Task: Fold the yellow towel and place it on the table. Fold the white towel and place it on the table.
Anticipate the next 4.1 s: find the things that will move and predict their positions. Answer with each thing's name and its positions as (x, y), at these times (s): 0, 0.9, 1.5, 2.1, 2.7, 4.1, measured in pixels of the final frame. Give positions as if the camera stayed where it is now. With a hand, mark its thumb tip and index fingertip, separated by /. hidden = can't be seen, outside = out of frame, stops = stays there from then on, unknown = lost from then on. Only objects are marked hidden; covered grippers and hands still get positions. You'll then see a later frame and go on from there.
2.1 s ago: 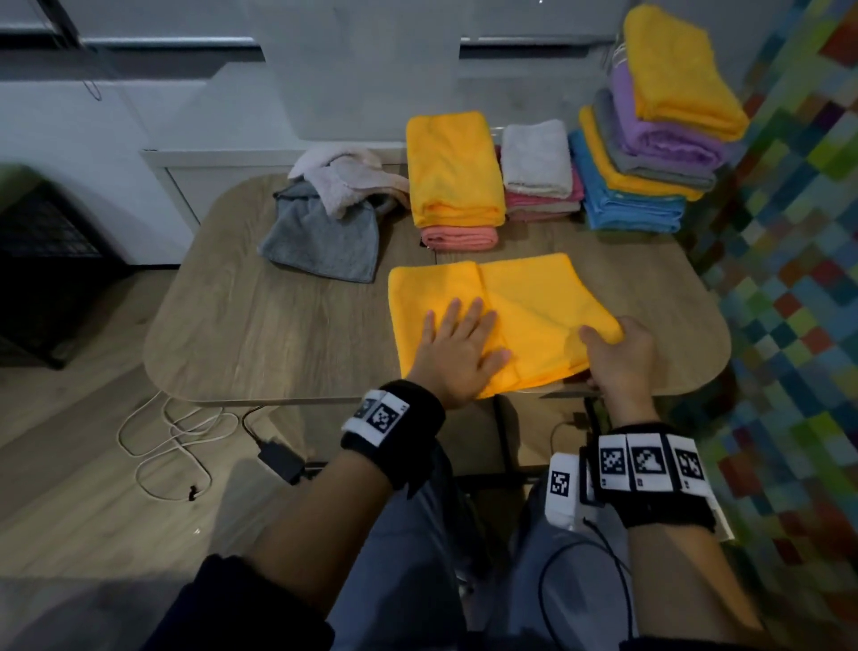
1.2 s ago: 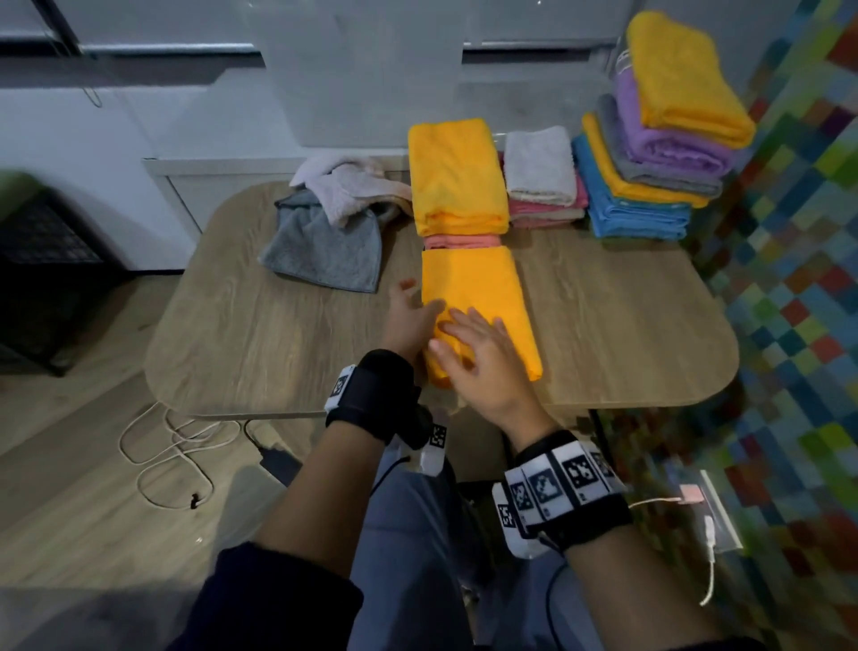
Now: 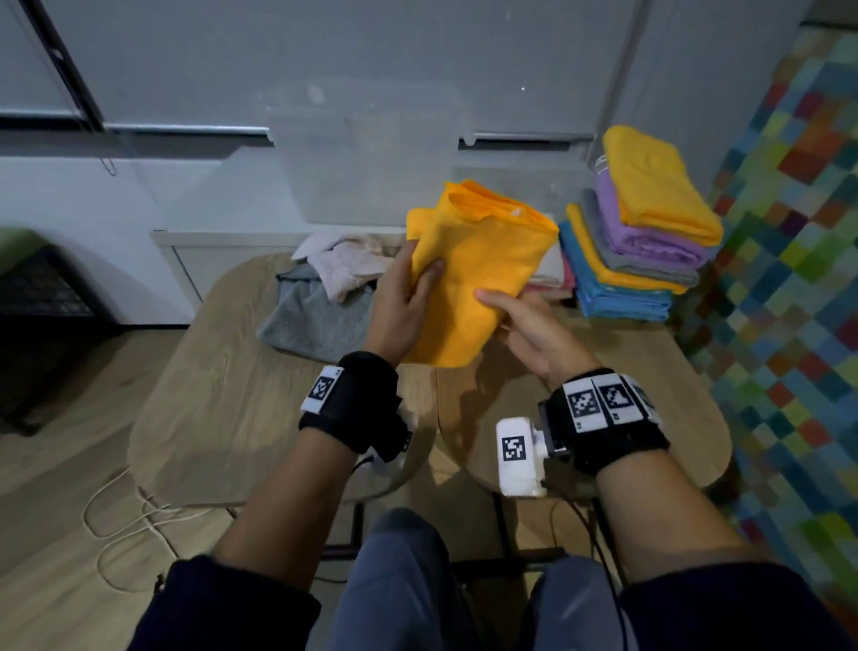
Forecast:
yellow towel: (472, 268) (448, 254) (453, 245) stops
white towel: (345, 262) (341, 258) (355, 268) (507, 467) (493, 486) (542, 386)
left hand: (438, 260)/(439, 247) (397, 262)/(396, 253) (321, 227)/(315, 224) (470, 393)/(480, 406) (502, 335)/(510, 352) (428, 345)/(433, 364)
right hand: (472, 288)/(477, 274) (443, 267)/(445, 250) (452, 258)/(439, 252) (490, 407)/(498, 395) (510, 432)/(511, 423) (681, 371)/(661, 370)

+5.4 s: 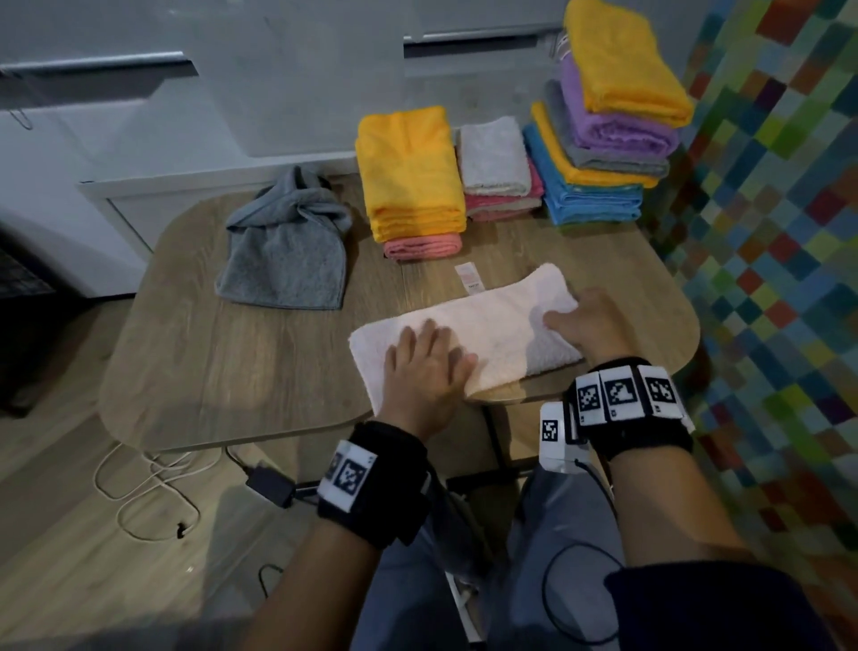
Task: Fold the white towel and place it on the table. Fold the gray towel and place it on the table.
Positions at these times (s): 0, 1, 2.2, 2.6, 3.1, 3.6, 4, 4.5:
white towel: (476, 336) (459, 315) (483, 330) (497, 300) (497, 109) (476, 136) (489, 152) (495, 150)
left hand: (468, 354)/(443, 328) (450, 357)/(453, 318) (453, 308)/(453, 291) (470, 268)/(453, 271) (488, 135)/(485, 112) (466, 163)/(469, 146) (443, 151)/(448, 135) (344, 291)/(306, 273)
right hand: (543, 310)/(568, 308) (453, 330)/(457, 323) (506, 313)/(506, 311) (507, 286)/(514, 276) (524, 121)/(543, 89) (494, 143)/(489, 114) (484, 168)/(483, 139) (411, 249)/(402, 245)

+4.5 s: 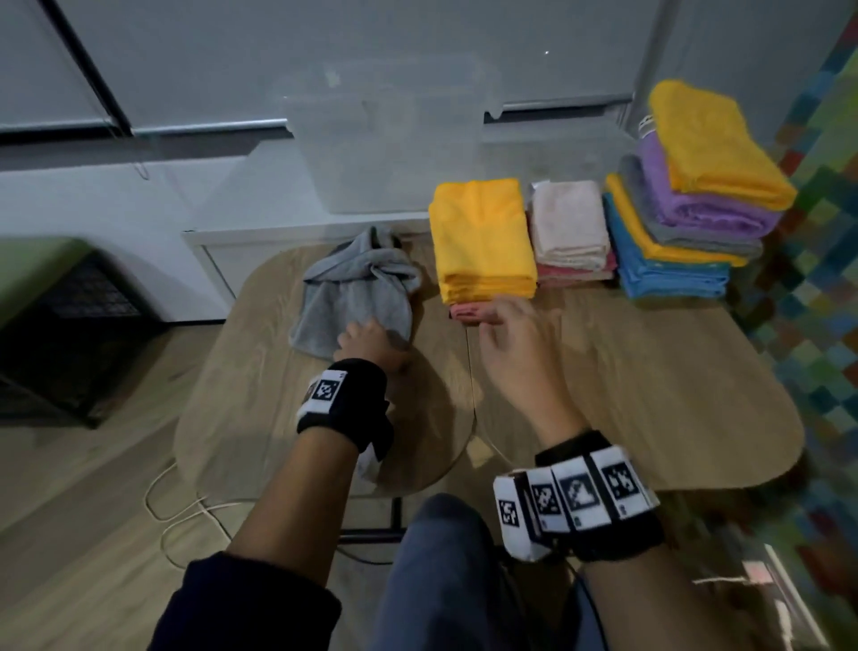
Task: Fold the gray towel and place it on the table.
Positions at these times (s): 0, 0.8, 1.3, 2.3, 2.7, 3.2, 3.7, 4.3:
gray towel: (355, 295) (465, 446) (560, 433) (584, 250) (525, 436) (507, 427) (497, 417) (507, 411)
left hand: (408, 349)/(372, 329) (483, 409)/(509, 346) (517, 345)/(489, 366) (336, 166)/(358, 145) (381, 400)/(391, 419) (364, 395)/(355, 399) (364, 365)/(354, 376) (374, 385)/(379, 379)
right hand: (484, 320)/(475, 315) (513, 392)/(496, 405) (647, 334)/(640, 337) outside (694, 379)/(695, 370) (641, 376)/(640, 393) (651, 375)/(645, 383) (655, 365)/(647, 374)

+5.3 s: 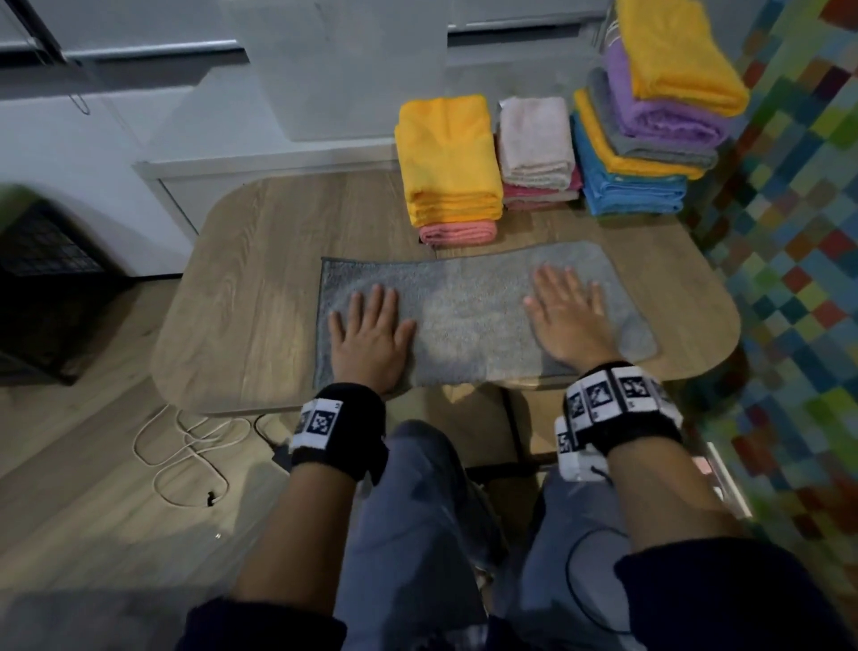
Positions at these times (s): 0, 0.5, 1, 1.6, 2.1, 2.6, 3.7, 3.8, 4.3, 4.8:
gray towel: (476, 317) (476, 318) (451, 321) (418, 319) (429, 318) (524, 294) (469, 297) (473, 299) (459, 196) (448, 116)
left hand: (410, 321)/(393, 286) (389, 323)/(370, 286) (402, 298)/(407, 285) (424, 312)/(433, 287) (447, 320)/(435, 285) (496, 290)/(510, 266) (445, 290)/(420, 294) (444, 291)/(423, 299) (408, 195)/(395, 181) (435, 147)/(428, 140)
right hand: (525, 297)/(531, 268) (600, 309)/(642, 308) (563, 274)/(583, 267) (473, 306)/(477, 276) (490, 311)/(504, 319) (600, 258)/(608, 253) (474, 304)/(471, 282) (494, 288)/(493, 275) (478, 205)/(491, 177) (474, 125)/(488, 92)

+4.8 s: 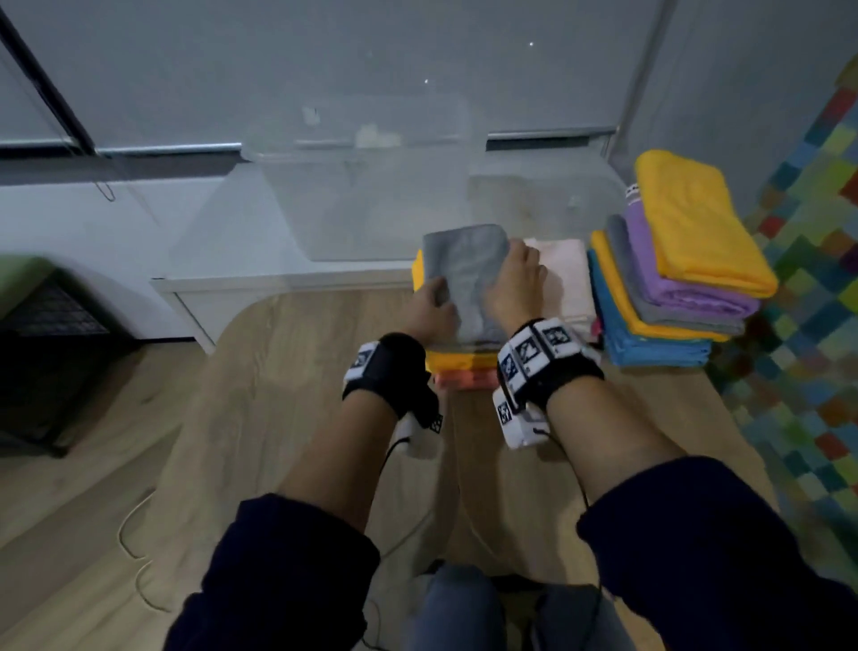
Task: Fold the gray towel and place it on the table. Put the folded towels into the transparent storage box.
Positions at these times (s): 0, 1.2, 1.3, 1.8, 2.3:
transparent storage box: (365, 181) (365, 181) (370, 178) (248, 188) (292, 384)
left hand: (454, 299)/(446, 283) (348, 140)/(323, 183) (350, 147)/(329, 175) (152, 209)/(154, 215) (156, 322)/(172, 313)
right hand: (494, 277)/(507, 243) (474, 313)/(464, 288) (476, 314)/(464, 290) (483, 317)/(468, 293) (499, 305)/(520, 307)

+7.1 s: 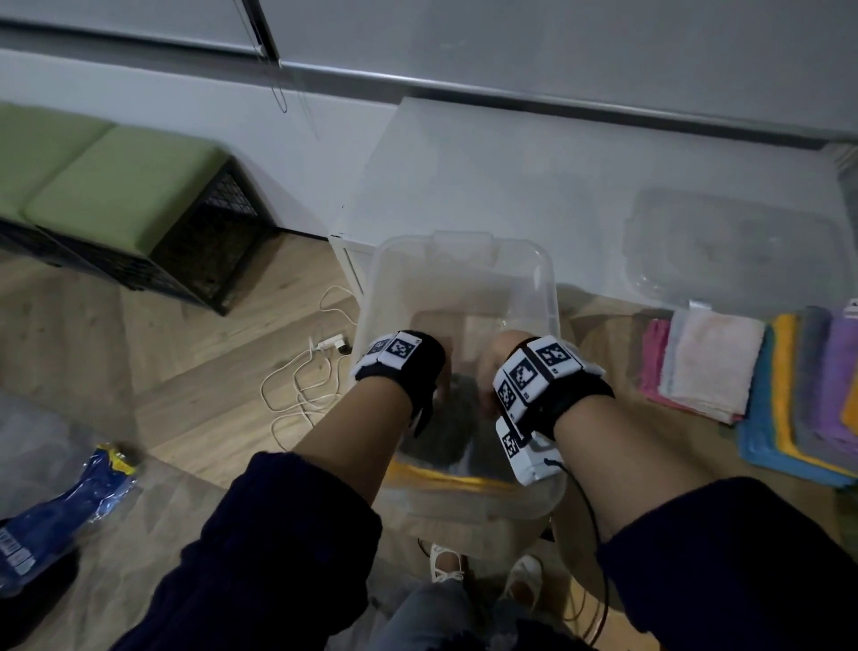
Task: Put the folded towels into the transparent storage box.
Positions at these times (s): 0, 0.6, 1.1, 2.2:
gray towel: (460, 430) (460, 433) (465, 451) (463, 456)
stack of yellow and pink towels: (449, 479) (448, 501) stops
stack of yellow and purple towels: (842, 383) (842, 383) (842, 383) outside
left hand: (440, 420)/(437, 366) (462, 441)/(434, 425) (468, 445)/(449, 424) outside/(819, 373)
right hand: (487, 388)/(489, 379) (504, 337)/(529, 315) (515, 328)/(532, 320) outside

